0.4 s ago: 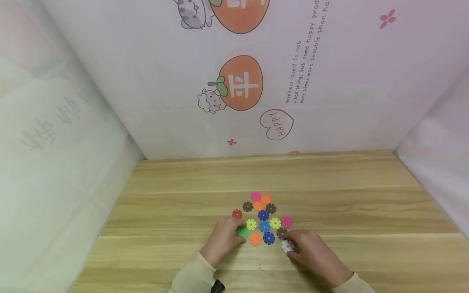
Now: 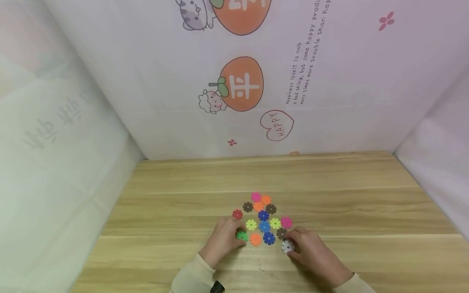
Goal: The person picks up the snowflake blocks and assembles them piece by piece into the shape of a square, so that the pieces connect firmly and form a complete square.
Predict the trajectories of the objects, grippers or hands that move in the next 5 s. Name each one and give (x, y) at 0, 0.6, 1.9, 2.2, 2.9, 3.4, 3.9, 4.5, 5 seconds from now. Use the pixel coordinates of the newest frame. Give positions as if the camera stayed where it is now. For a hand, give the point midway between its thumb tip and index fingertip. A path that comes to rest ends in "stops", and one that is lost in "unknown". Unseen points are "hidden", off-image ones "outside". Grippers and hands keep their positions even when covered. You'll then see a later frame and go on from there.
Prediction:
white snowflake block: (287, 247) (285, 245) (260, 234) (259, 235) (251, 230) (249, 229) (248, 228) (248, 227) (250, 230)
brown snowflake block: (282, 234) (282, 234) (282, 234) (282, 234) (282, 234) (282, 234) (281, 238) (277, 234) (274, 227)
left hand: (251, 240) (248, 234) (252, 231) (252, 232) (248, 227) stops
right hand: (290, 248) (285, 248) (262, 237) (261, 238) (268, 231) (291, 243) (287, 245) (282, 241) (278, 229)

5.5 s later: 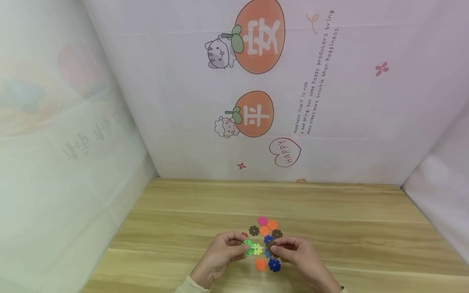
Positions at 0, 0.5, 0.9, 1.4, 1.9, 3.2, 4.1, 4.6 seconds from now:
brown snowflake block: (271, 248) (268, 248) (269, 248) (269, 248) (266, 249) (259, 245) stops
right hand: (276, 247) (273, 247) (274, 246) (273, 248) (270, 249) (295, 249) (292, 253) (288, 245)

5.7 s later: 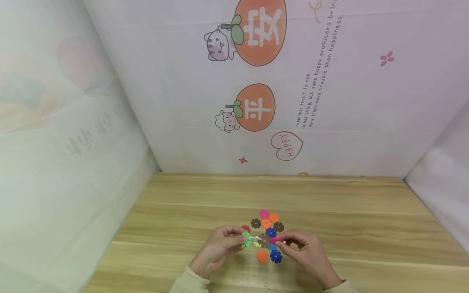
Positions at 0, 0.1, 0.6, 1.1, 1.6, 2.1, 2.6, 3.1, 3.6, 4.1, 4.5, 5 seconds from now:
green snowflake block: (247, 239) (247, 240) (247, 241) (248, 248) (246, 268) (248, 267) (248, 262) (249, 263) (250, 265) (250, 268) (252, 271) (252, 273)
white snowflake block: (255, 238) (255, 239) (255, 240) (257, 245) (254, 259) (252, 255) (250, 250) (251, 251) (252, 252) (252, 255) (254, 258) (255, 260)
brown snowflake block: (264, 240) (264, 240) (264, 242) (266, 244) (262, 255) (256, 247) (254, 241) (255, 243) (256, 244) (256, 247) (259, 250) (259, 252)
pink snowflake block: (276, 239) (275, 239) (274, 241) (276, 241) (267, 246) (258, 239) (255, 232) (256, 232) (256, 234) (257, 237) (260, 238) (261, 240)
dark blue snowflake block: (276, 256) (276, 256) (276, 256) (276, 256) (276, 256) (276, 256) (276, 256) (274, 252) (276, 252) (273, 234) (272, 230) (268, 229)
left hand: (251, 237) (251, 237) (251, 240) (254, 239) (267, 249) (262, 243) (258, 238) (258, 239) (260, 241) (260, 243) (263, 244) (264, 245)
right hand: (280, 243) (280, 243) (278, 244) (280, 244) (273, 248) (275, 244) (281, 254) (278, 256) (277, 255) (278, 233) (276, 226) (271, 225)

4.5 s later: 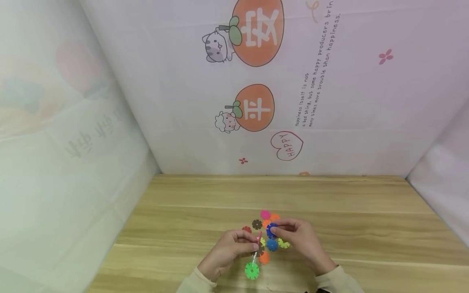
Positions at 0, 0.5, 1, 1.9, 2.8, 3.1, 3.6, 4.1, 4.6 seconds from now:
green snowflake block: (252, 271) (252, 273) (251, 273) (254, 279) (250, 286) (250, 287) outside outside outside
white snowflake block: (255, 258) (255, 260) (256, 260) (257, 266) (251, 277) (251, 277) (246, 283) (244, 284) (241, 284)
brown snowflake block: (259, 250) (260, 252) (260, 251) (261, 257) (252, 267) (251, 267) (246, 273) (244, 273) (242, 273)
pink snowflake block: (260, 238) (261, 240) (261, 241) (263, 246) (253, 257) (252, 257) (247, 262) (245, 262) (242, 262)
dark blue snowflake block: (272, 230) (267, 229) (265, 230) (263, 235) (252, 246) (251, 247) (247, 251) (244, 251) (241, 251)
left hand: (263, 244) (265, 246) (265, 247) (266, 253) (259, 246) (258, 248) (253, 252) (251, 252) (248, 252)
right hand: (276, 226) (271, 225) (269, 227) (265, 231) (255, 243) (255, 243) (266, 249) (269, 253) (264, 256)

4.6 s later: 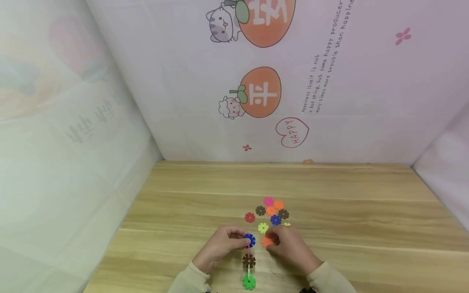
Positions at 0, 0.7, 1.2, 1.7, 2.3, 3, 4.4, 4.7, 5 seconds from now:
right hand: (270, 244) (272, 245) (273, 244) (268, 245) (266, 247) (265, 250) (293, 227) stops

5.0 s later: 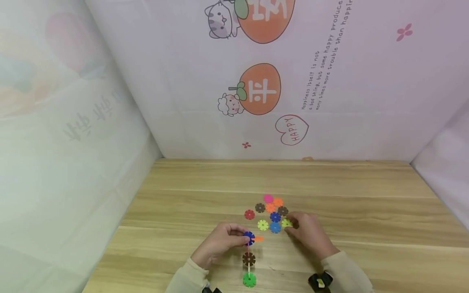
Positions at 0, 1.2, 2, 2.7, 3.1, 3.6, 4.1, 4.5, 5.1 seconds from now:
green snowflake block: (249, 280) (251, 277) (249, 280) (247, 281) (249, 285) (247, 290) stops
white snowflake block: (248, 269) (250, 268) (249, 271) (247, 271) (249, 275) (246, 279) (246, 283) (245, 283) (243, 280)
brown snowflake block: (248, 259) (250, 257) (249, 261) (248, 262) (249, 265) (245, 268) (244, 273) (243, 271) (242, 269)
pink snowflake block: (248, 248) (250, 247) (250, 250) (249, 251) (250, 254) (244, 258) (242, 262) (240, 261) (239, 259)
dark blue snowflake block: (249, 238) (250, 237) (250, 239) (250, 240) (251, 243) (243, 249) (240, 252) (238, 251) (237, 250)
orange snowflake block: (258, 238) (260, 237) (259, 240) (258, 241) (259, 243) (253, 247) (250, 251) (247, 249) (246, 247)
yellow snowflake block: (286, 224) (280, 235) (269, 241) (267, 241) (267, 243) (261, 246) (259, 247) (256, 245) (254, 243)
left hand: (256, 237) (257, 237) (256, 239) (256, 240) (259, 241) (262, 242) (264, 244) (262, 242) (260, 242)
right hand: (291, 226) (284, 234) (273, 239) (270, 240) (270, 241) (266, 244) (269, 245) (282, 235) (278, 229)

